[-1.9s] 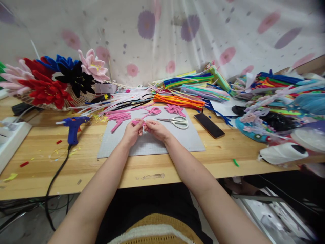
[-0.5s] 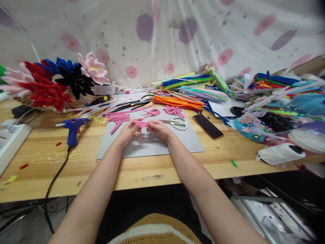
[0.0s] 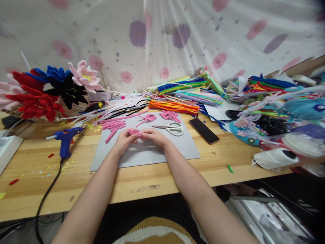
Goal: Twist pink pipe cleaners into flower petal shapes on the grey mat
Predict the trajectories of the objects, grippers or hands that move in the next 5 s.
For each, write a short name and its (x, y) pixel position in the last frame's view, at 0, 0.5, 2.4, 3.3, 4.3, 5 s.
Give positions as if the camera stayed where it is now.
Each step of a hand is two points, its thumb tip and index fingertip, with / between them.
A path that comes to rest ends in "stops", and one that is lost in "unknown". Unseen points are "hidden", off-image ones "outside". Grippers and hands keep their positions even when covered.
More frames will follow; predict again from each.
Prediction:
pink pipe cleaner petal: (135, 133) (141, 126) (149, 118) (147, 120) stops
left hand: (139, 134)/(138, 131) (145, 125)/(142, 124) (153, 110)/(149, 109) (147, 124)/(145, 122) (121, 123)/(121, 119) (122, 114)/(125, 113)
right hand: (141, 135)/(140, 140) (143, 133)/(141, 133) (161, 130)/(158, 129) (161, 129)/(158, 129) (165, 129)/(162, 129) (167, 128)/(164, 127)

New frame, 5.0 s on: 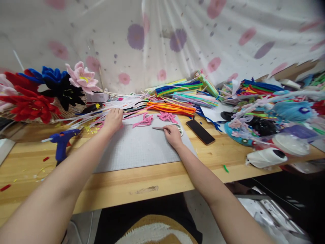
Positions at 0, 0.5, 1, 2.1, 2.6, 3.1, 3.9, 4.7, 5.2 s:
long pink pipe cleaner: (129, 115) (140, 125) (140, 127) (134, 138) (144, 136) (138, 128) (136, 127) (137, 130) (143, 134)
left hand: (120, 116)/(124, 114) (132, 125)/(134, 125) (134, 130)/(135, 130) (136, 133)/(136, 136) (144, 146)/(147, 144) (140, 138)/(141, 138) (139, 137)/(140, 139) (140, 140)/(137, 128) (143, 145)/(140, 132)
right hand: (165, 129)/(163, 129) (147, 125)/(148, 125) (148, 124)/(148, 117) (131, 127)/(131, 125) (140, 121)/(144, 129) (135, 124)/(138, 126) (134, 135)/(139, 134) (137, 138)/(135, 139) (149, 120)/(151, 123)

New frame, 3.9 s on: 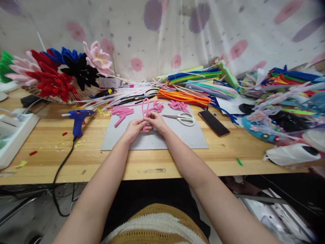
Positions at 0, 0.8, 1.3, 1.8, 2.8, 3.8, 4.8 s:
long pink pipe cleaner: (146, 110) (148, 114) (153, 119) (155, 119) (155, 119) (155, 118) (140, 118)
left hand: (149, 121)/(150, 123) (150, 123)/(147, 113) (152, 129)/(149, 117) (155, 131)/(150, 117) (154, 131)/(152, 120) (154, 130)/(153, 120) (136, 113)/(136, 113)
right hand: (144, 118)/(149, 118) (147, 121)/(144, 123) (159, 106)/(161, 109) (159, 108)/(163, 109) (160, 105)/(158, 105) (159, 107)/(159, 107) (146, 121)/(145, 120)

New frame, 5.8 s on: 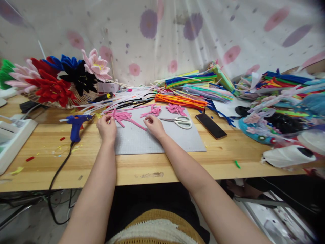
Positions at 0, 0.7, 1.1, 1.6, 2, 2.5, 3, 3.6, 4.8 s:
long pink pipe cleaner: (137, 124) (142, 125) (142, 125) (146, 123) (144, 125) (144, 124) (144, 124) (143, 125) (132, 119)
folded pink pipe cleaner: (117, 119) (121, 123) (121, 123) (139, 126) (139, 125) (141, 128) (143, 131) (143, 131) (133, 123)
left hand: (113, 117)/(113, 117) (141, 126)/(141, 124) (140, 126)/(140, 123) (132, 125)/(135, 119) (133, 126)/(134, 116) (134, 127)/(137, 123) (136, 129)/(139, 127) (138, 127)/(139, 127) (131, 112)/(131, 111)
right hand: (144, 120)/(145, 120) (141, 123)/(142, 120) (143, 124)/(142, 119) (147, 122)/(144, 114) (147, 122)/(143, 116) (146, 122)/(144, 117) (149, 121)/(147, 116) (145, 124)/(142, 119) (136, 125)/(137, 128)

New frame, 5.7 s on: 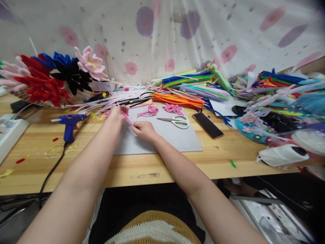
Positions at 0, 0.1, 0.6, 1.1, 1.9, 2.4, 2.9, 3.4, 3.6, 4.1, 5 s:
long pink pipe cleaner: (127, 119) (128, 118) (126, 118) (126, 110) (103, 114) (127, 114) (127, 117) (135, 117) stops
folded pink pipe cleaner: (129, 121) (130, 121) (128, 121) (130, 119) (111, 123) (133, 120) (133, 124) (137, 128) (136, 126) (135, 124) (139, 127)
left hand: (121, 106)/(121, 104) (120, 106)/(120, 104) (117, 105)/(119, 103) (133, 115)/(134, 114) (107, 114)/(108, 114) (130, 120)/(129, 123) (132, 119)/(130, 123) (137, 124)/(134, 127) (138, 125)/(136, 127) (140, 125)/(135, 124) (134, 121)/(135, 124)
right hand: (132, 127)/(137, 133) (132, 128)/(136, 133) (132, 127)/(135, 133) (132, 124)/(133, 130) (117, 124)/(119, 123) (137, 124)/(138, 120) (133, 129)/(136, 126) (136, 126)/(136, 124) (138, 125)/(137, 122) (138, 127)/(137, 123) (142, 124)/(143, 121)

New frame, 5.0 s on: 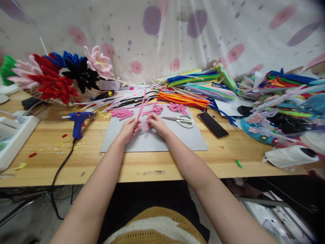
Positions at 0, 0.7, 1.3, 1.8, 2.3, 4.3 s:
long pink pipe cleaner: (141, 113) (147, 120) (142, 134) (133, 128) (128, 121) (140, 119)
folded pink pipe cleaner: (145, 125) (147, 124) (142, 134) (137, 133) (132, 123) (143, 128)
left hand: (140, 119)/(141, 122) (145, 125)/(146, 127) (140, 117)/(141, 117) (119, 115)/(122, 115) (113, 113)/(118, 114) (128, 87)/(130, 93)
right hand: (148, 122)/(148, 119) (148, 120)/(148, 117) (138, 126)/(139, 125) (137, 131)/(138, 127) (135, 127)/(134, 127) (140, 122)/(144, 123)

